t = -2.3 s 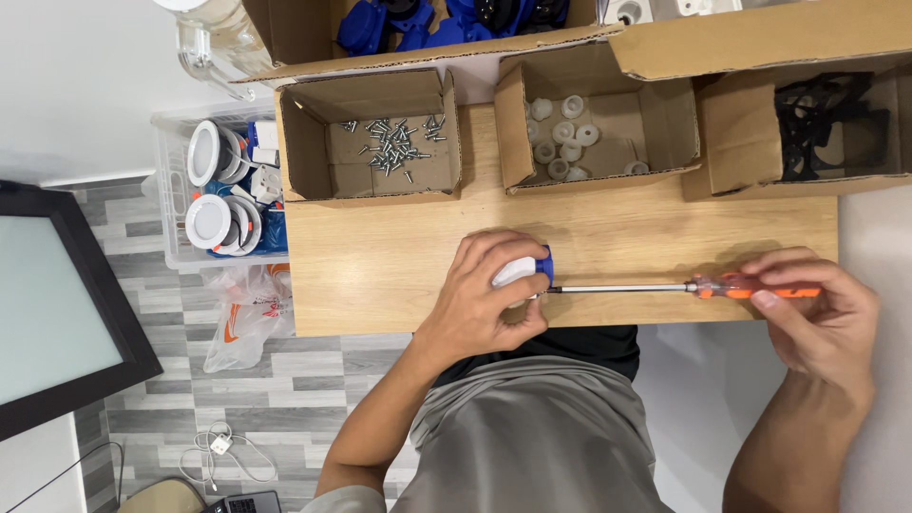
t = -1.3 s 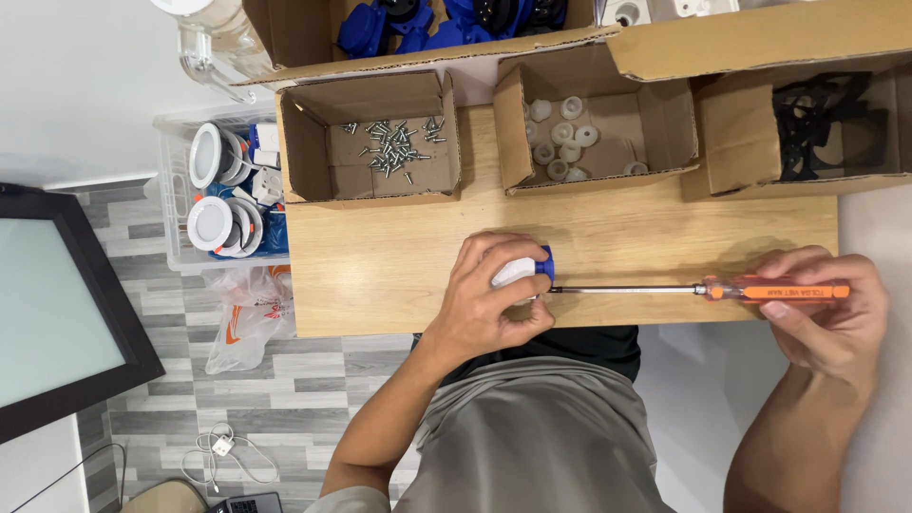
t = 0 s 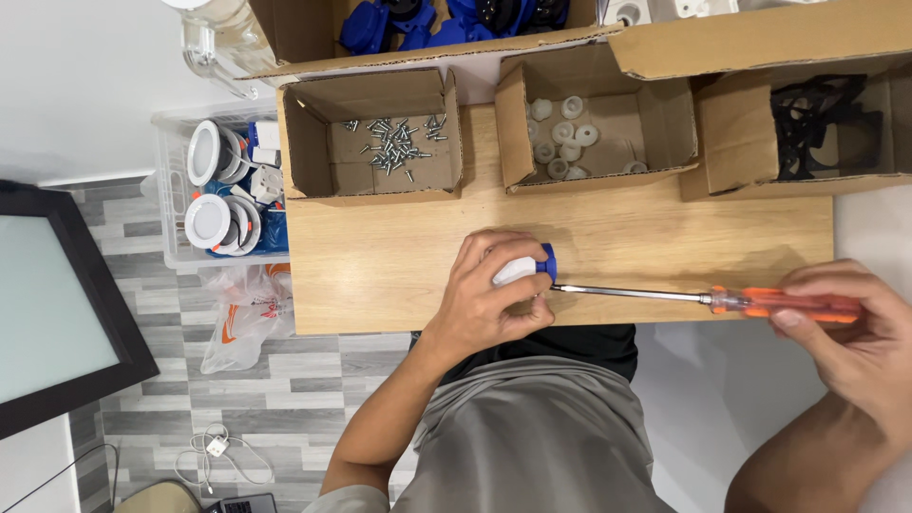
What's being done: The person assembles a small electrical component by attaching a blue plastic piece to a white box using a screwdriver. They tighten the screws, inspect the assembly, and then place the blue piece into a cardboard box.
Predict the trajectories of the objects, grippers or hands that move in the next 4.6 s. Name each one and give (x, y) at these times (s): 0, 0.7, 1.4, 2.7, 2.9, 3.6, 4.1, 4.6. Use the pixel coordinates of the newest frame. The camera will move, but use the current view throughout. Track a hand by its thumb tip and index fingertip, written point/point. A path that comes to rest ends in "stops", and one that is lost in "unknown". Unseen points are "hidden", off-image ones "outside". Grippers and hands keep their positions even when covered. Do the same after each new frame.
orange-handled screwdriver: (708, 299) (712, 299) (718, 295) (697, 235) (704, 231) (708, 279) (696, 298) (690, 295)
left hand: (532, 285)/(544, 287) (535, 283)/(544, 288) (542, 278)/(545, 288) (411, 155)/(387, 140) (509, 263)/(492, 221) (554, 291)/(542, 255) (550, 290)/(546, 271) (540, 284)/(550, 272)
right hand: (779, 313)/(794, 291) (791, 310)/(815, 277) (780, 317)/(801, 285) (759, 248)/(774, 227) (770, 251)/(782, 226) (798, 291)/(797, 276) (781, 303)/(779, 290) (774, 299)/(771, 287)

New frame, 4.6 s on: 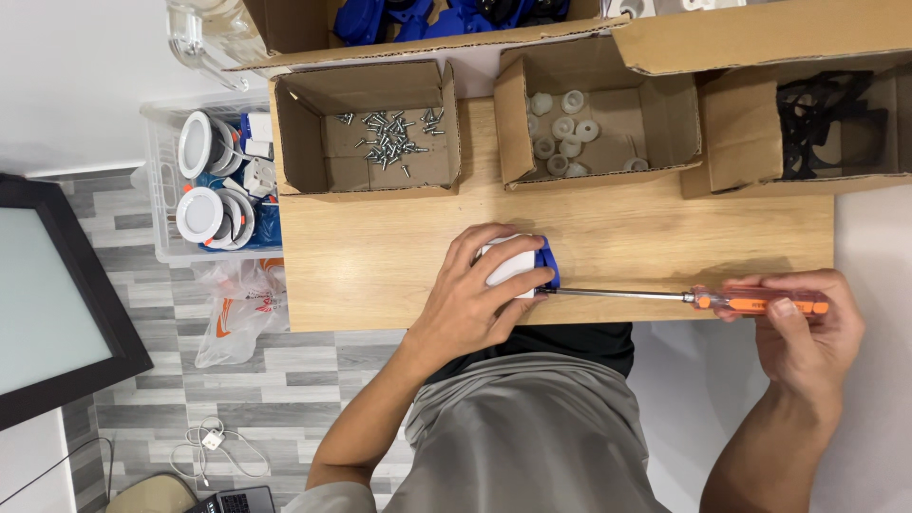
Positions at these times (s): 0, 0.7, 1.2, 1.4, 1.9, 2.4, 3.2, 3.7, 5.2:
right hand: (773, 302)/(770, 290) (756, 314)/(760, 291) (741, 308)/(741, 278) (742, 290)/(728, 283) (724, 319)/(745, 275) (745, 305)/(757, 290) (739, 312)/(737, 283) (765, 278)/(727, 269) (755, 294)/(744, 253)

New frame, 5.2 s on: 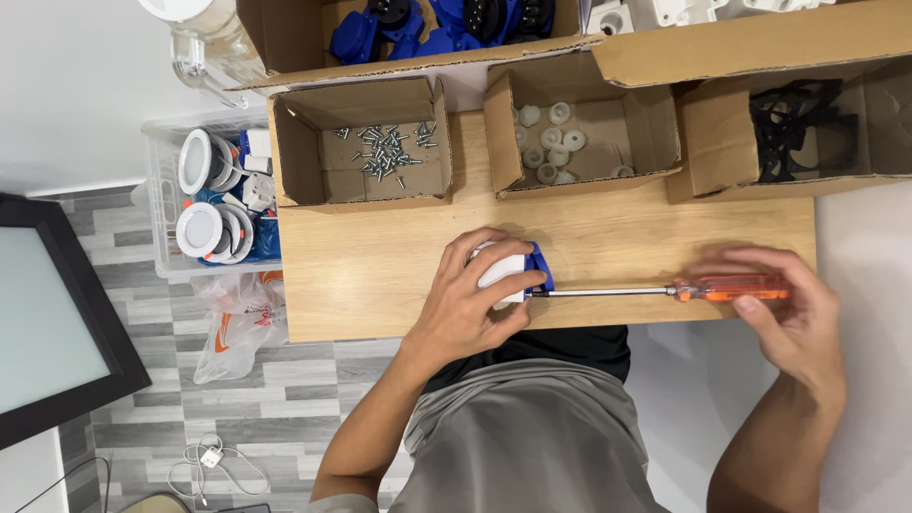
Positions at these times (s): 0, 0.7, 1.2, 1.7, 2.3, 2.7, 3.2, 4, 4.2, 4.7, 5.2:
orange-handled screwdriver: (670, 289) (667, 293) (689, 296) (687, 275) (668, 244) (656, 238) (638, 241) (638, 231) stops
white plastic box: (502, 272) (502, 272) (502, 274) (503, 281) (501, 278) (501, 278) (501, 278) (505, 291) (482, 281) (476, 287) hidden
blue socket piece with black core: (539, 268) (540, 269) (537, 270) (535, 277) (535, 279) (535, 279) (535, 279) (541, 292) (542, 289) (550, 292) (552, 292)
small metal screw: (532, 295) (533, 295) (546, 293) (538, 272) hidden hidden hidden hidden hidden hidden hidden
left hand: (523, 292)/(542, 279) (523, 294)/(541, 278) (525, 292)/(540, 279) (534, 306)/(522, 259) (445, 265)/(437, 264) (380, 185)/(379, 196) (489, 272)/(484, 249) (517, 324)/(520, 261) (500, 312)/(493, 249) (508, 305)/(510, 264) (542, 274)/(551, 272)
right hand: (739, 294)/(727, 254) (702, 322)/(714, 271) (737, 316)/(758, 305) (741, 293)/(762, 286) (722, 264)/(739, 258) (704, 258)/(722, 250) (677, 267)/(691, 256) (530, 315)/(528, 252) (537, 313)/(536, 252) (548, 312)/(545, 251) (546, 304)/(552, 245)

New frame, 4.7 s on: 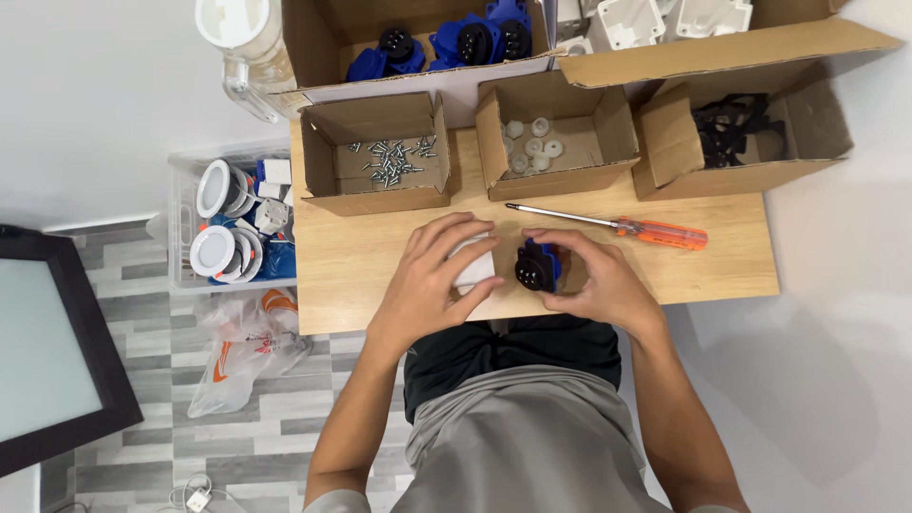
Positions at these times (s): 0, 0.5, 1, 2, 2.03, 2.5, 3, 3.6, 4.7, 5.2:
white plastic box: (472, 261) hidden hidden hidden hidden (453, 248) stops
blue socket piece with black core: (537, 268) (539, 272) (541, 276) (553, 268) (553, 267) (557, 275) (555, 269) (549, 265) (538, 280) (520, 278)
black rubber gasket: (539, 259) (541, 262) (535, 264) (637, 233) (647, 230) hidden hidden hidden hidden hidden
left hand: (500, 281)/(501, 243) (529, 255)/(537, 252) (525, 261)/(523, 260) (594, 235)/(597, 239) (606, 233)/(609, 236) (770, 140)/(778, 158) (741, 117)/(731, 125) (735, 136)/(721, 141) (562, 310)/(535, 248) (553, 296)/(540, 255)
right hand: (537, 296)/(532, 237) (536, 292)/(538, 234) (537, 300)/(542, 240) (539, 294)/(557, 236) (538, 294)/(555, 236) (537, 294)/(554, 241) (537, 292)/(550, 240) (535, 293)/(548, 241) (519, 297)/(555, 252) (602, 263)/(620, 226)

